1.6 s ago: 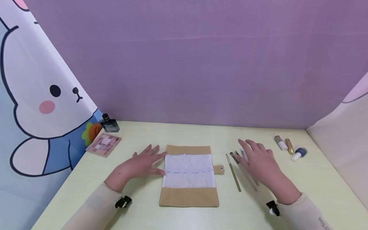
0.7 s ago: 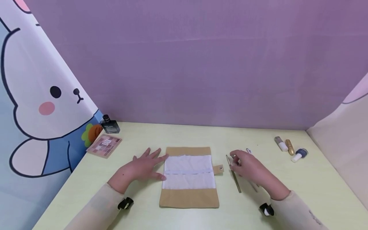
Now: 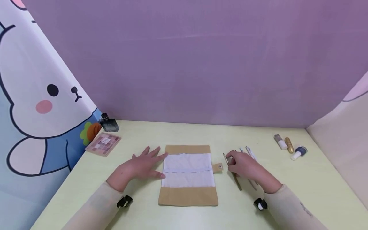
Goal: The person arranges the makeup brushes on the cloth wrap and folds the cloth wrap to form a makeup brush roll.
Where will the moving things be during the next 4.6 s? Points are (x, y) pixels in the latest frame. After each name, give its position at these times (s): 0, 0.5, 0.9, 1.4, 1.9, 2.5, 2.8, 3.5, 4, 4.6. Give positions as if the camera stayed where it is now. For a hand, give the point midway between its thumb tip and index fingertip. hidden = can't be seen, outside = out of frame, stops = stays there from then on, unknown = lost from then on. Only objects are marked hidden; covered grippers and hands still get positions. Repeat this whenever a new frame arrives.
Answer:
olive-gold makeup brush: (233, 172) (233, 173) (231, 166) (219, 158) (196, 150) (176, 148) (172, 151) (170, 157) (169, 163) (168, 171)
right hand: (227, 164) (226, 164) (226, 158) (216, 149) (197, 142) (176, 141) (173, 143) (169, 148) (168, 150) (168, 157)

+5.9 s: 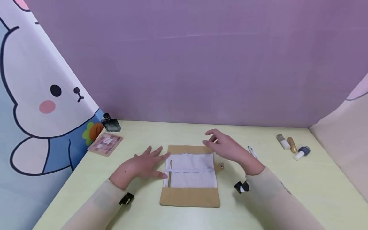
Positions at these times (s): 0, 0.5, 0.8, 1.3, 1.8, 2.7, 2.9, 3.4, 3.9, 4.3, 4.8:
cream makeup brush with rounded dark bristles: (245, 170) (245, 170) (245, 170) (245, 170) (244, 170) (243, 170) (242, 168) (230, 157) (200, 148) (186, 146) (182, 150)
right hand: (203, 138) (224, 140) (233, 144) (235, 154) (236, 159) (233, 160) (232, 158) (222, 144) (201, 134) (188, 133) (182, 138)

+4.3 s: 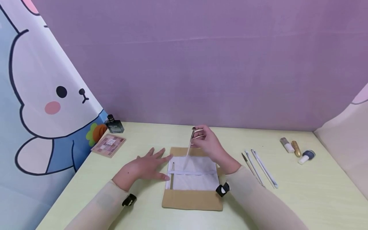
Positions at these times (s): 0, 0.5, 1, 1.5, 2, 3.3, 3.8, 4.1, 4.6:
cream makeup brush with rounded dark bristles: (189, 149) (185, 153) (182, 163) (181, 171) (180, 174) (180, 177) stops
right hand: (191, 135) (185, 141) (182, 148) (180, 158) (179, 162) (210, 143) (236, 142) (244, 146) (246, 155)

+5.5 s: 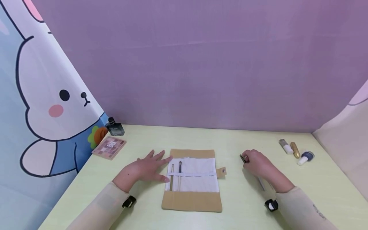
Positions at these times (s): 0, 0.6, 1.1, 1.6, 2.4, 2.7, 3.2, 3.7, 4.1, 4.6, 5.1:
cream makeup brush with pointed dark bristles: (252, 172) (252, 172) (251, 171) (236, 163) (209, 154) (200, 152) (194, 154) (191, 163) (190, 169) (190, 173) (189, 178)
right hand: (243, 161) (243, 161) (241, 161) (230, 151) (209, 141) (202, 140) (195, 144) (191, 149) (190, 155) (188, 162) (187, 167)

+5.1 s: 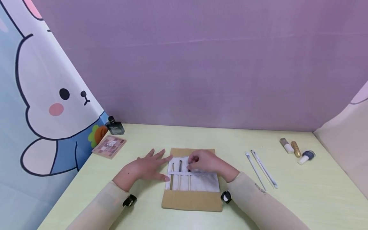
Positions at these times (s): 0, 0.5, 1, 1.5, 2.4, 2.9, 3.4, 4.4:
white makeup brush: (255, 171) (255, 171) (255, 171) (255, 171) (255, 171) (256, 171) (254, 170) (237, 162)
right hand: (187, 166) (192, 158) (211, 144) (234, 144) (248, 158) (247, 162) (245, 161) (232, 150)

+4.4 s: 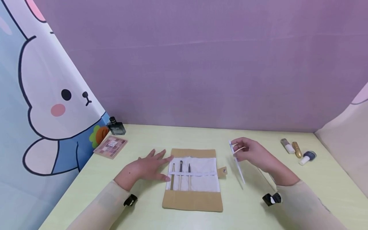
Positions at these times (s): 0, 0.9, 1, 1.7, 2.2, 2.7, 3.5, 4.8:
white makeup brush: (237, 162) (207, 153) (206, 153) (203, 152) (202, 152) (201, 157) (199, 168) (199, 178)
right hand: (232, 150) (208, 141) (206, 141) (204, 140) (203, 140) (201, 144) (197, 153) (212, 143)

